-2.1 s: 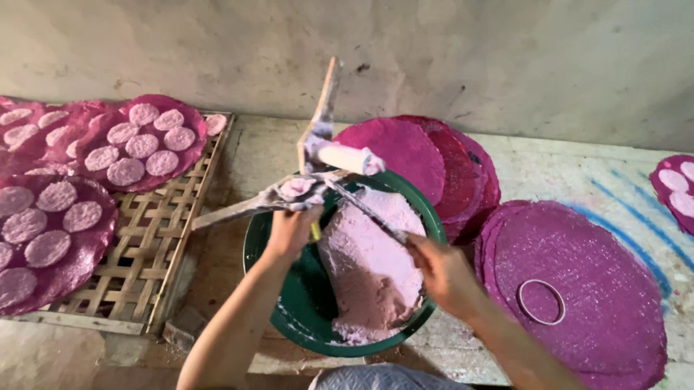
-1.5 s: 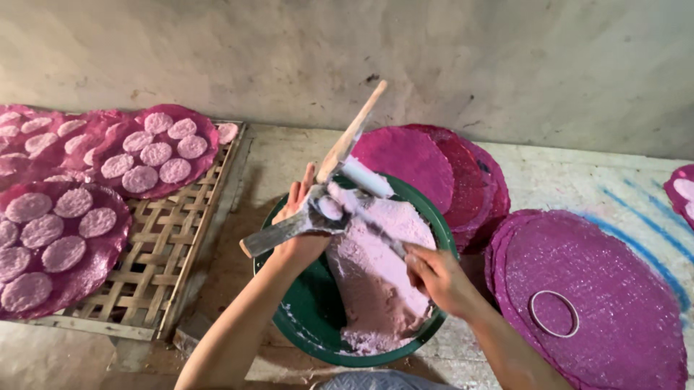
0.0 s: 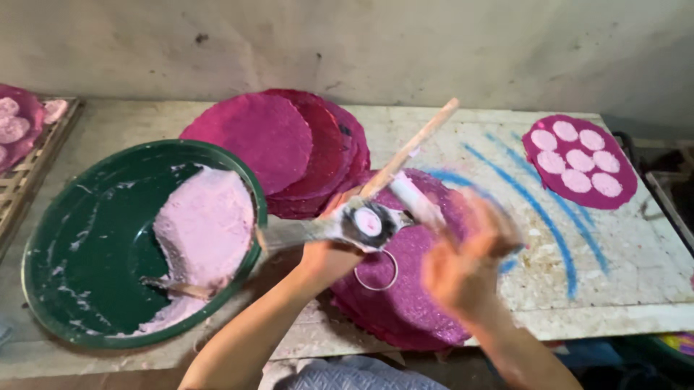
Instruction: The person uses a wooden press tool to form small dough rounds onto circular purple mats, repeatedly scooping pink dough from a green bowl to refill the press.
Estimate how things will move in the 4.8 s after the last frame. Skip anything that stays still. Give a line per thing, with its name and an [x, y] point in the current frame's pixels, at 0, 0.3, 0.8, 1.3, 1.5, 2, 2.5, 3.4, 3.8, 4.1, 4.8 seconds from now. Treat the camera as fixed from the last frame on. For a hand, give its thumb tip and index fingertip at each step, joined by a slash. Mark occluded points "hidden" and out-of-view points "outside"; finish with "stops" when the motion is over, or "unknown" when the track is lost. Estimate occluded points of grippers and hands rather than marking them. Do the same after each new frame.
wooden dough press: [371, 219] [458, 256] [434, 285] [420, 221] [417, 207] [422, 222] [381, 225] [383, 224] [392, 220] [392, 209] [467, 194]
white ring mold: [375, 270] [375, 270] [375, 270] [375, 270] [375, 270] [375, 270] [375, 270] [375, 270] [375, 270] [375, 270] [382, 247]
left hand: [379, 238]/[368, 202] [423, 292]/[441, 281] [420, 294]/[432, 266] [407, 261]/[427, 225] [320, 202]/[375, 132] [336, 184]/[349, 167] [301, 180]/[312, 179] [312, 173]/[324, 175] [321, 168]/[335, 169] [316, 150]/[341, 155] [384, 267]/[376, 203]
right hand: [432, 227]/[434, 206] [534, 246]/[492, 183] [475, 295]/[486, 270] [474, 252]/[429, 246] [483, 237]/[445, 271] [467, 229]/[455, 271] [421, 234]/[436, 282] [418, 236]/[433, 276] [430, 229]/[450, 267] [432, 228]/[439, 260] [502, 217]/[451, 238]

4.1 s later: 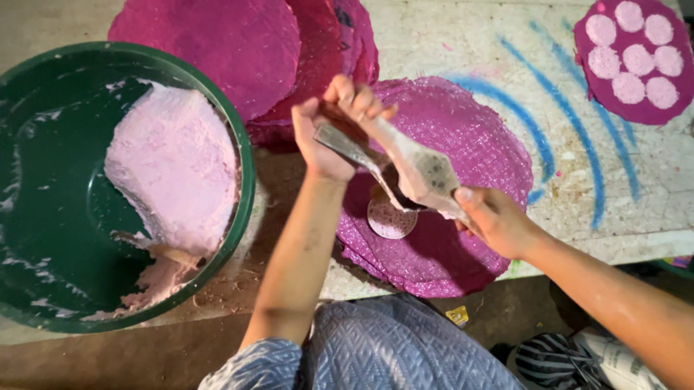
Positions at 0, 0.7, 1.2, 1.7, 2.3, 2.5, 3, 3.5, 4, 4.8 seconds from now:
wooden dough press: [418, 175] [524, 158] [489, 160] [396, 140] [400, 133] [384, 135] [394, 137] [395, 154] [541, 187] [565, 291]
white ring mold: [391, 214] [398, 210] [382, 169] [382, 169] [382, 169] [382, 169] [382, 169] [382, 169] [378, 179] [399, 132]
left hand: [312, 95]/[350, 106] [400, 235]/[392, 155] [406, 139]/[393, 73] [275, 73]/[310, 87] [295, 76]/[321, 90] [272, 73]/[303, 91] [290, 73]/[320, 89] [293, 63]/[344, 52] [374, 212]/[389, 152] outside/[625, 382]
right hand: [466, 194]/[466, 225] [574, 202]/[490, 210] [542, 195]/[482, 210] [440, 146]/[456, 186] [440, 139]/[446, 159] [423, 146]/[425, 160] [442, 141]/[449, 168] [448, 178]/[443, 193] [562, 237]/[507, 234] [528, 306]/[497, 350]

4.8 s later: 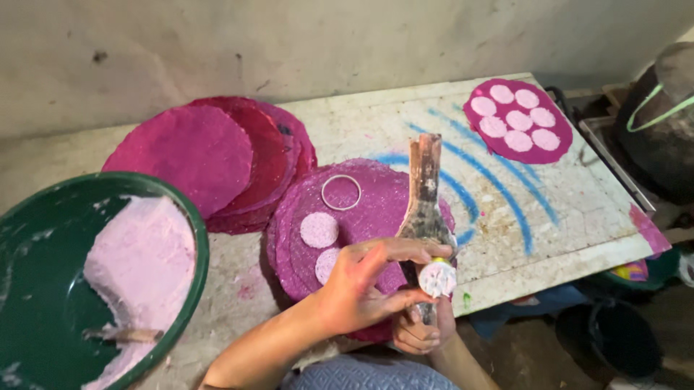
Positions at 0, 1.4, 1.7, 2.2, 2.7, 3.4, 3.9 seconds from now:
wooden dough press: [426, 238] [91, 226] outside outside outside outside outside
left hand: [431, 299]/[425, 254] outside/[8, 228] outside outside outside outside outside
right hand: [438, 281]/[417, 320] [98, 240]/[146, 242] outside/[23, 285] outside [40, 305]/[13, 295] outside outside

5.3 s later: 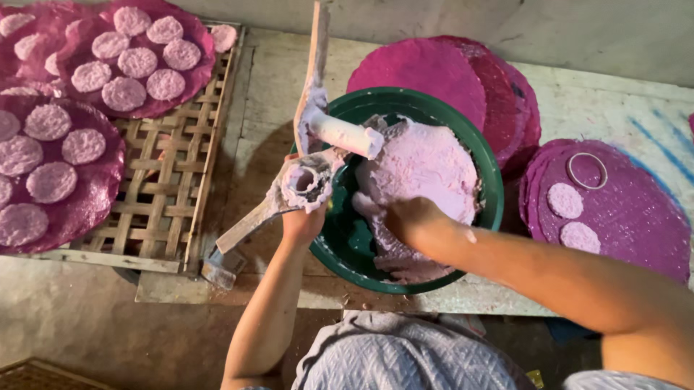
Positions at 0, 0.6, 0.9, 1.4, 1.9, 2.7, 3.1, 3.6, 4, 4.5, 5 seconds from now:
wooden dough press: [310, 160] [363, 192] [381, 190] [365, 131] [366, 125] [395, 171] [356, 178] [346, 172] [381, 181] [372, 174] [355, 121]
wooden-handled knife: hidden [463, 217] [440, 205] [407, 188] [404, 196] [432, 177] [424, 198] [436, 187] [409, 199] [401, 196] [394, 204]
left hand: [331, 178]/[315, 159] [378, 214]/[367, 153] [396, 212]/[394, 177] [374, 153]/[359, 102] [378, 147]/[361, 98] [401, 194]/[400, 151] [370, 188]/[362, 154] [367, 184]/[361, 148] [396, 198]/[393, 158] [384, 180]/[381, 135] [375, 142]/[356, 81]
right hand: [395, 216]/[386, 212] [513, 225]/[496, 233] [441, 218]/[436, 213] [428, 217]/[423, 198] [433, 225]/[421, 200] [473, 181]/[473, 185] [509, 229]/[497, 208] [538, 218]/[519, 199] [467, 219]/[453, 200] [464, 217]/[454, 197] [430, 219]/[417, 204]

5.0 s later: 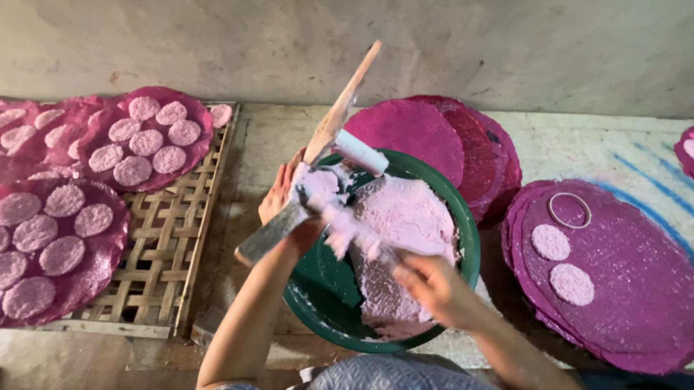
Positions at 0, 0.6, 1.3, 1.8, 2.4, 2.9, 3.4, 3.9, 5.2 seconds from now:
wooden dough press: [314, 180] [349, 180] [297, 152] [597, 308] outside outside outside outside [664, 229]
wooden-handled knife: [380, 249] [394, 218] [414, 248] [412, 262] [411, 278] stops
white ring mold: [569, 210] [569, 210] [569, 210] [569, 210] [569, 210] [569, 210] [569, 210] [576, 264] [608, 257]
stack of glossy purple mats: [603, 275] [603, 275] [603, 275] [603, 275] [603, 275] [585, 274] [628, 271] [646, 254] [646, 254]
left hand: [337, 196]/[310, 146] [353, 198]/[313, 136] [317, 189]/[310, 174] [535, 341]/[537, 307] outside [542, 208]/[529, 201] [601, 297]/[560, 264] [622, 287]/[598, 229] [563, 182]/[578, 179]
right hand: [399, 265]/[387, 251] [410, 248]/[403, 237] [451, 269]/[439, 235] outside outside outside outside outside outside/[692, 269]

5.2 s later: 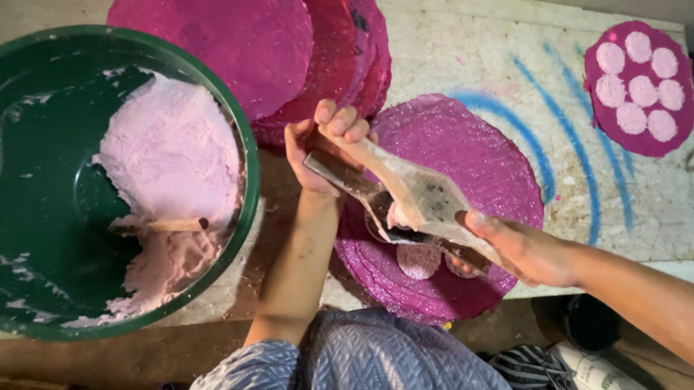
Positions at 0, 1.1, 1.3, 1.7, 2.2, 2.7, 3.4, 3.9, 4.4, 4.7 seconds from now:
wooden dough press: [418, 206] [432, 201] [429, 199] [442, 191] [559, 185] [511, 192] [413, 162] [426, 146] [431, 148] [431, 146]
white ring mold: [385, 222] [385, 222] [385, 222] [385, 222] [395, 219] [396, 178] stops
left hand: [303, 127]/[321, 126] [339, 115]/[357, 120] [331, 110]/[353, 115] [299, 86]/[372, 86] [392, 252]/[394, 177] [423, 161]/[419, 104] [300, 90]/[331, 100] [327, 65]/[352, 82] [332, 78]/[356, 90] [334, 69]/[358, 82]
right hand: [471, 215]/[454, 248] [473, 212]/[468, 255] [474, 211]/[467, 254] [500, 219]/[465, 239] [619, 242]/[514, 214] [567, 235]/[493, 224] [454, 164]/[460, 210] [466, 153]/[456, 168] [472, 155]/[478, 198] [467, 151]/[469, 187]

